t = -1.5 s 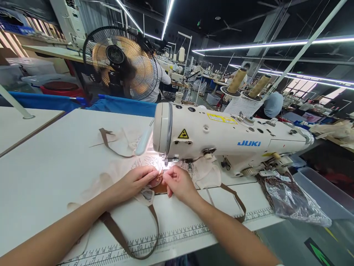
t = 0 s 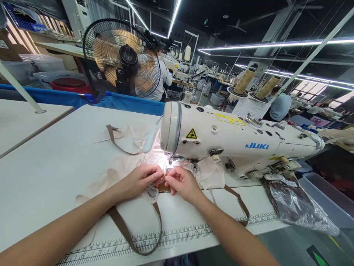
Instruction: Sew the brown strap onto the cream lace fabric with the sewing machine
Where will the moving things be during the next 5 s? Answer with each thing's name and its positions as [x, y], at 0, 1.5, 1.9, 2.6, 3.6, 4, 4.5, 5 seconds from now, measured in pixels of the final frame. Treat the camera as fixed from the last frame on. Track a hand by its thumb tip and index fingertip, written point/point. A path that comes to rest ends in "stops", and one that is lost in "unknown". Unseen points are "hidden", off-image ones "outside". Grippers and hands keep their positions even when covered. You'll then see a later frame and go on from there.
short brown strap piece: [164, 176] [165, 177] [165, 177] [169, 171] [169, 168] hidden hidden hidden
left hand: [165, 172]/[157, 184] [167, 178]/[162, 185] [166, 178]/[161, 185] [168, 169]/[161, 176] [169, 165]/[164, 172] [162, 176]/[168, 170] [157, 175]/[168, 172] [157, 175]/[168, 172]
right hand: [165, 177]/[168, 180] [165, 178]/[166, 182] [163, 178]/[166, 182] [171, 178]/[169, 173] [172, 170]/[173, 175] [175, 168]/[176, 172] [179, 165]/[178, 169] [182, 166]/[178, 173]

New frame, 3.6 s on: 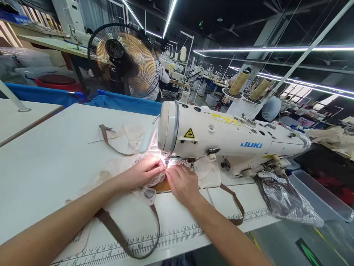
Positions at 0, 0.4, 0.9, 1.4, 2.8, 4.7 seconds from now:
left hand: [165, 166]/[160, 172] [158, 176]/[165, 171] [153, 176]/[164, 172] [154, 176]/[164, 172] [152, 179]/[166, 169] [159, 176]/[165, 169]
right hand: [169, 170]/[169, 175] [172, 168]/[173, 172] [176, 165]/[174, 169] [179, 166]/[175, 173] unknown

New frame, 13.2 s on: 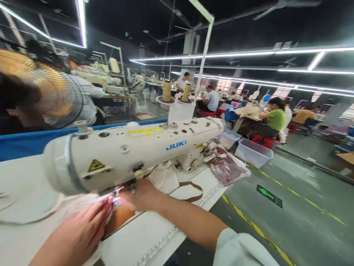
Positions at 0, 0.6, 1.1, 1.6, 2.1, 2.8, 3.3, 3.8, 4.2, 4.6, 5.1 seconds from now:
cream lace garment with brown straps: [83, 203] [66, 216] stops
right hand: [117, 198]/[119, 199] [116, 201]/[113, 192] [118, 200]/[116, 194] [118, 198]/[120, 196] [118, 197]/[121, 195] [120, 196]/[121, 194] [120, 196]/[119, 194] [122, 196]/[121, 196] [122, 195]/[120, 196] [120, 197]/[119, 193] [121, 197]/[121, 195]

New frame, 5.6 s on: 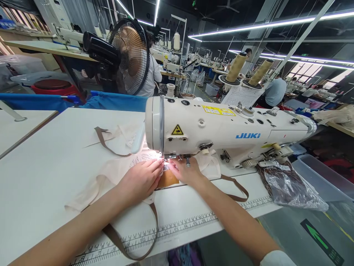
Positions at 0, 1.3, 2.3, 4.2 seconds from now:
cream lace garment with brown straps: [140, 158] [139, 160] [138, 159] [133, 136]
left hand: [160, 174]/[165, 168] [159, 174]/[162, 166] [158, 174]/[164, 166] [107, 144]/[116, 143]
right hand: [171, 162]/[170, 159] [173, 164]/[172, 159] [173, 164]/[173, 166] [183, 163]/[179, 161]

